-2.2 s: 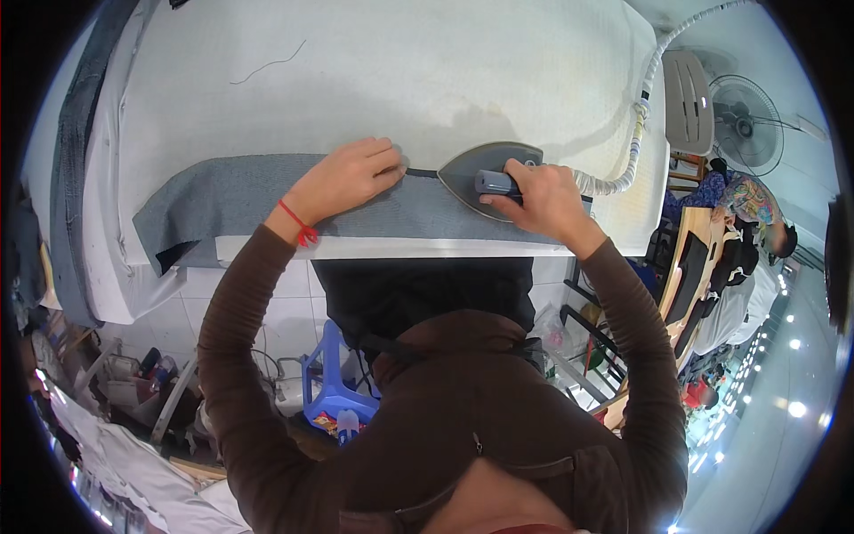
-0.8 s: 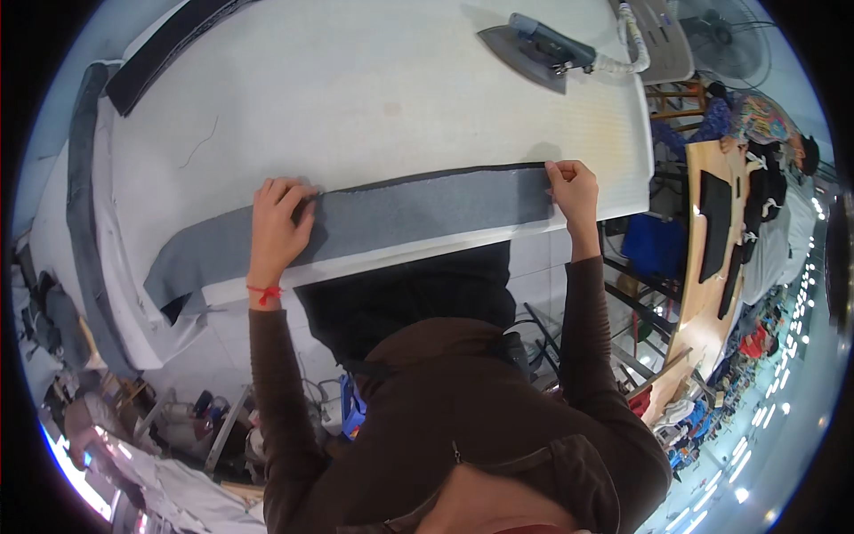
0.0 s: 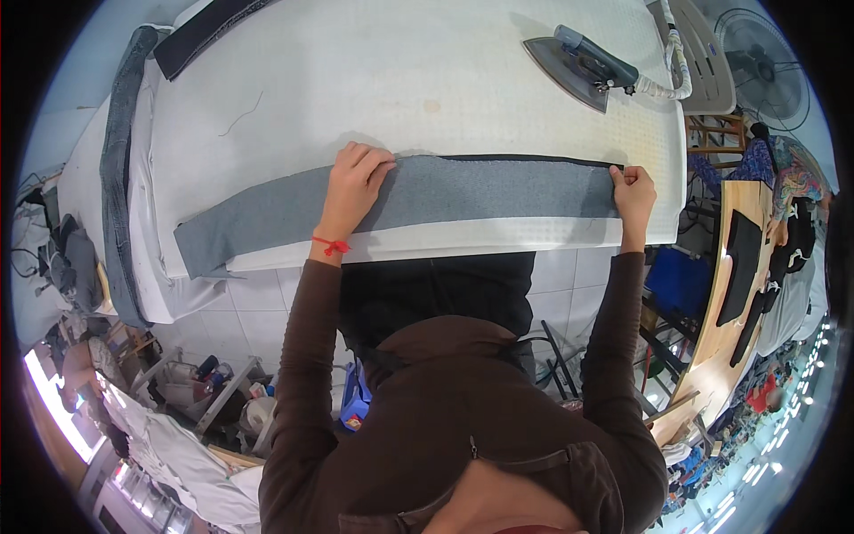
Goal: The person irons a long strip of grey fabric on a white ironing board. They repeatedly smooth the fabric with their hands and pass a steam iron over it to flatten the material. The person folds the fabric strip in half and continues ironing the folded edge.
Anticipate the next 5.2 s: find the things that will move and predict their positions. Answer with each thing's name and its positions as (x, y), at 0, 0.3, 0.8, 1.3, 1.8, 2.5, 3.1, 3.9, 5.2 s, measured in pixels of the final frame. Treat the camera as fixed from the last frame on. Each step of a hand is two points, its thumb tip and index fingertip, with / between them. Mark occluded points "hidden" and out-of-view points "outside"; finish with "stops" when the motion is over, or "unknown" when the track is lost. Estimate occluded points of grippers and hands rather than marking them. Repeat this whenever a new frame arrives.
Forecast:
steam iron: (576, 67) (576, 67) (576, 67) (576, 67) (576, 67) (576, 67) (576, 67) (576, 67) (501, 137)
long grey fabric strip: (407, 191) (406, 192) (401, 196) (390, 197) (395, 196) (392, 196) (390, 198) (394, 197) (385, 197)
left hand: (391, 165)/(390, 159) (387, 170)/(390, 163) (387, 180)/(401, 166) (412, 203)/(418, 163) (428, 199)/(417, 165) (429, 197)/(417, 163) (432, 198)/(420, 164) (443, 203)/(437, 166) (445, 201)/(436, 166)
right hand: (616, 167)/(625, 172) (485, 165)/(487, 159) (444, 173)/(434, 162) (447, 195)/(438, 168) (443, 203)/(437, 172) (440, 176)/(433, 159) (441, 178)/(433, 160) (460, 197)/(450, 174) (496, 147)/(528, 131)

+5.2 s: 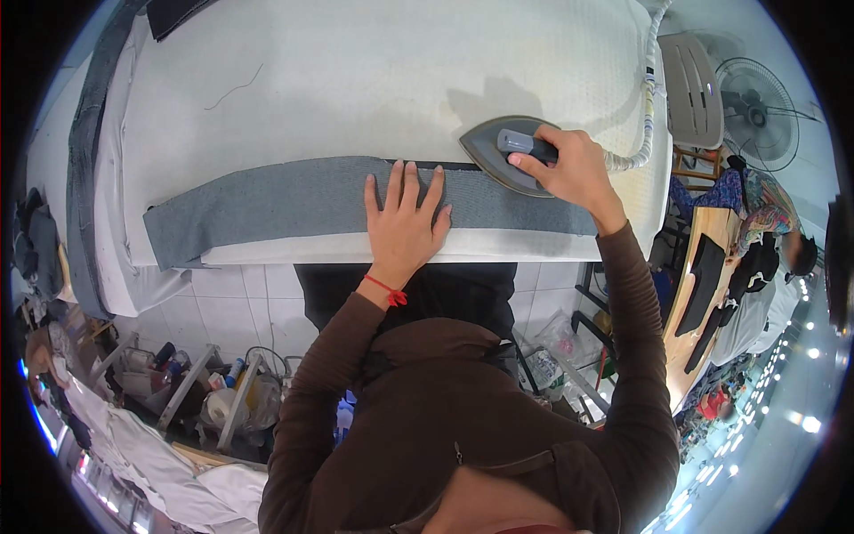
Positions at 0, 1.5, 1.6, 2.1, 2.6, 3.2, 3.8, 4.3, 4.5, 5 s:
steam iron: (514, 152) (475, 168) (472, 168) (457, 166) (442, 168) (431, 165) (406, 167) (396, 168) (395, 166) (390, 167)
long grey fabric strip: (382, 196) (376, 201) (376, 201) (368, 201) (357, 205) (347, 203) (330, 205) (325, 204) stops
left hand: (443, 206)/(439, 170) (364, 186)/(376, 170) (364, 186)/(376, 170) (340, 186)/(359, 164) (335, 192)/(347, 176) (328, 184)/(337, 168) (306, 185)/(315, 170) (299, 184)/(306, 168) (295, 179)/(300, 166) (286, 190)/(292, 174)
right hand: (507, 161)/(536, 148) (468, 192)/(502, 173) (466, 192)/(501, 173) (447, 191)/(484, 171) (434, 194)/(468, 171) (423, 194)/(456, 169) (401, 194)/(436, 168) (390, 196)/(428, 172) (389, 194)/(427, 171) (381, 192)/(418, 169)

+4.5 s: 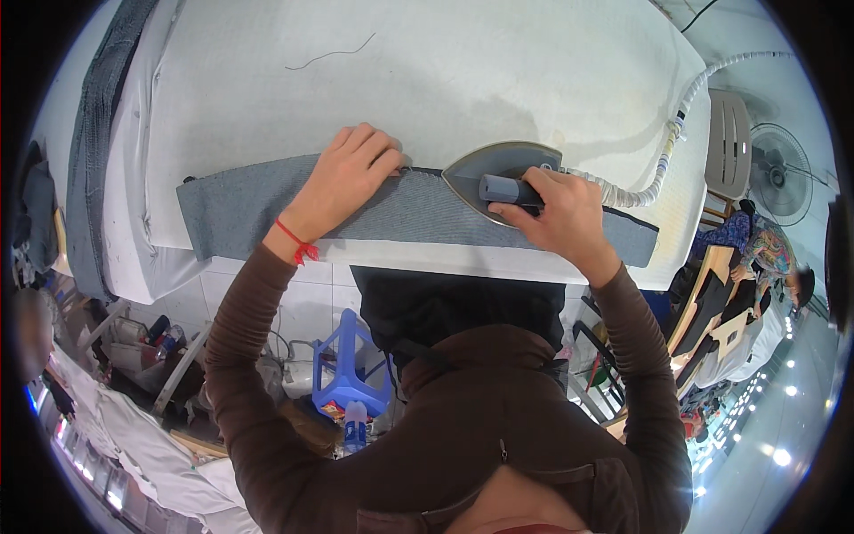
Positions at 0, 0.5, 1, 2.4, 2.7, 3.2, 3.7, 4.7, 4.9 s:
steam iron: (503, 183) (498, 183) (491, 179) (622, 96) stops
long grey fabric strip: (416, 207) (411, 207) (412, 209) (490, 192) (494, 198) (474, 198) (463, 202) (479, 202) (483, 203)
left hand: (386, 173)/(396, 160) (371, 182)/(385, 166) (372, 180)/(384, 164) (409, 156)/(406, 148) (409, 154)/(409, 147) (410, 164)/(425, 162) (410, 174)/(440, 164) (475, 206)/(473, 169) (471, 206)/(471, 170)
right hand: (494, 210)/(532, 194) (486, 206)/(524, 191) (485, 198)/(527, 187) (676, 216)/(676, 220) (661, 204)/(667, 204) (500, 178)/(496, 171) (505, 183)/(495, 173) (490, 208)/(492, 176) (519, 194)/(523, 167)

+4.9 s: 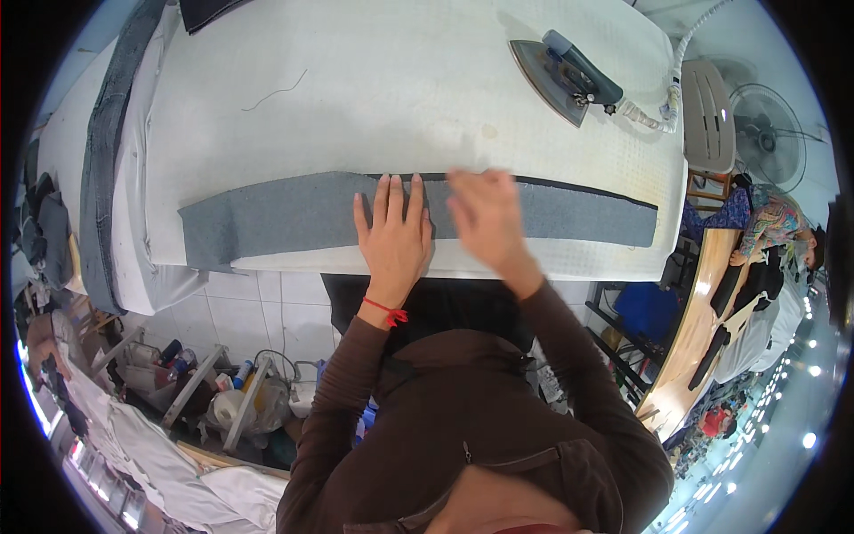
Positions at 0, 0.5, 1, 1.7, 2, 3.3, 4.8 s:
steam iron: (560, 77) (557, 78) (499, 170) (472, 174) (461, 174) (431, 179) (393, 178)
long grey fabric strip: (432, 207) (439, 205) (432, 208) (401, 208) (396, 211) (368, 214) (349, 218)
left hand: (422, 212)/(416, 177) (424, 205)/(418, 175) (416, 209)/(414, 180) (351, 193)/(365, 177) (351, 201)/(364, 184) (325, 198)/(334, 179) (296, 201)/(303, 183)
right hand: (464, 193)/(461, 165) (549, 53)/(571, 63) (490, 182)/(517, 168) (458, 195)/(491, 177) (447, 196)/(478, 176) (412, 200)/(448, 181) (375, 199)/(410, 178)

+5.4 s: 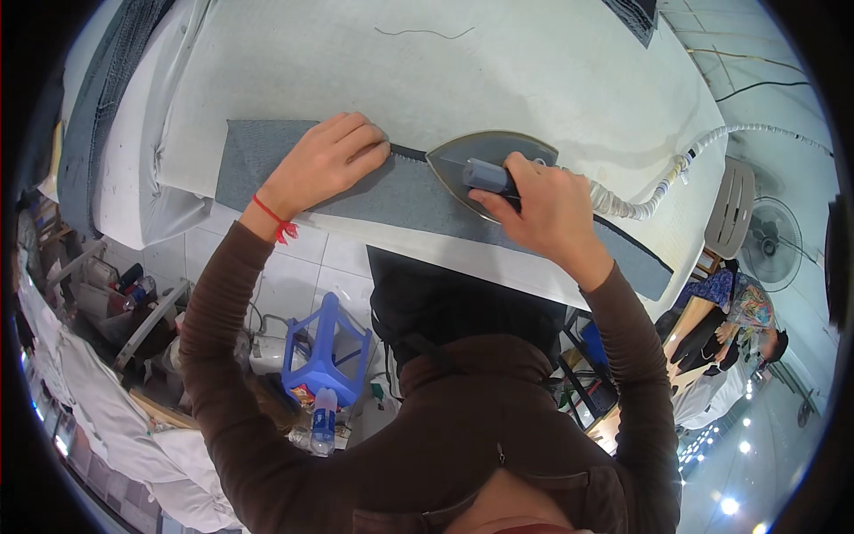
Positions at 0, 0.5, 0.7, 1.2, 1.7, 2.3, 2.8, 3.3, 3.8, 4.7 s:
steam iron: (491, 174) (486, 170) (484, 173) (457, 164) (446, 162) (479, 147) (599, 61) stops
long grey fabric strip: (435, 199) (426, 201) (423, 198) (415, 197) (404, 199) (409, 191) (471, 199) (550, 223) (543, 219) (512, 207)
left hand: (365, 161)/(383, 145) (361, 157)/(377, 138) (346, 151)/(360, 131) (328, 158)/(344, 140) (318, 153)/(333, 131) (309, 154)/(325, 135) (292, 137)/(312, 124) (276, 126)/(294, 104) (301, 124)/(299, 117) (287, 95)/(250, 98)
right hand: (478, 195)/(519, 186) (466, 188)/(506, 179) (461, 191)/(504, 181) (443, 186)/(490, 175) (422, 183)/(470, 171) (462, 149)/(509, 148) (687, 151)/(701, 144) (652, 293)/(652, 293) (661, 270)/(663, 276) (538, 243)/(559, 223)

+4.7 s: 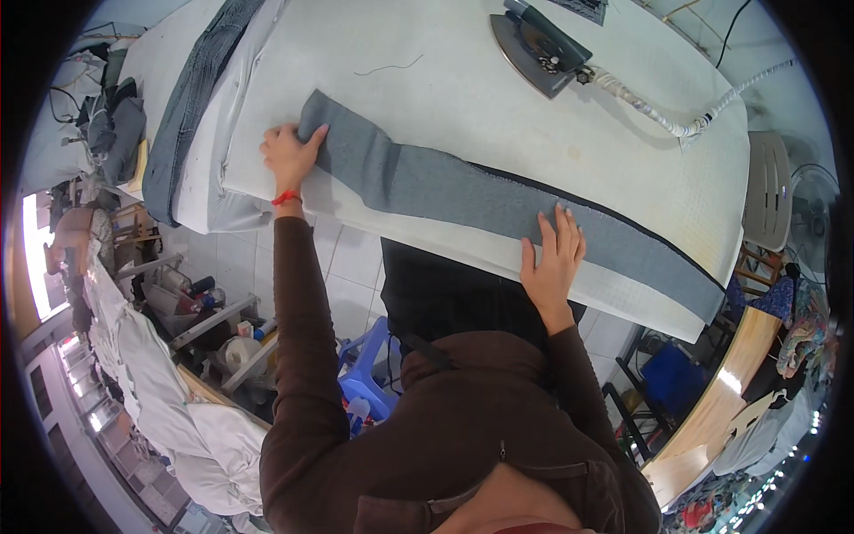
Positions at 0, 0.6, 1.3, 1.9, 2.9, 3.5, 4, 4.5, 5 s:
long grey fabric strip: (500, 204) (477, 195) (480, 199) (471, 195) (531, 212) (580, 227) (546, 220) (532, 214) (535, 213)
left hand: (315, 130)/(291, 134) (268, 157)/(255, 161) (440, 159)/(445, 151) (428, 172)/(440, 159) (464, 202)/(465, 166) (477, 201)/(477, 167) (480, 204)/(480, 170) (488, 201)/(487, 166) (491, 193)/(490, 161)
right hand: (533, 238)/(549, 215) (534, 242)/(546, 219) (570, 166)/(571, 160) (489, 187)/(483, 175) (474, 224)/(487, 188) (485, 212)/(507, 183) (488, 209)/(509, 180) (495, 203)/(512, 175) (497, 198)/(514, 173)

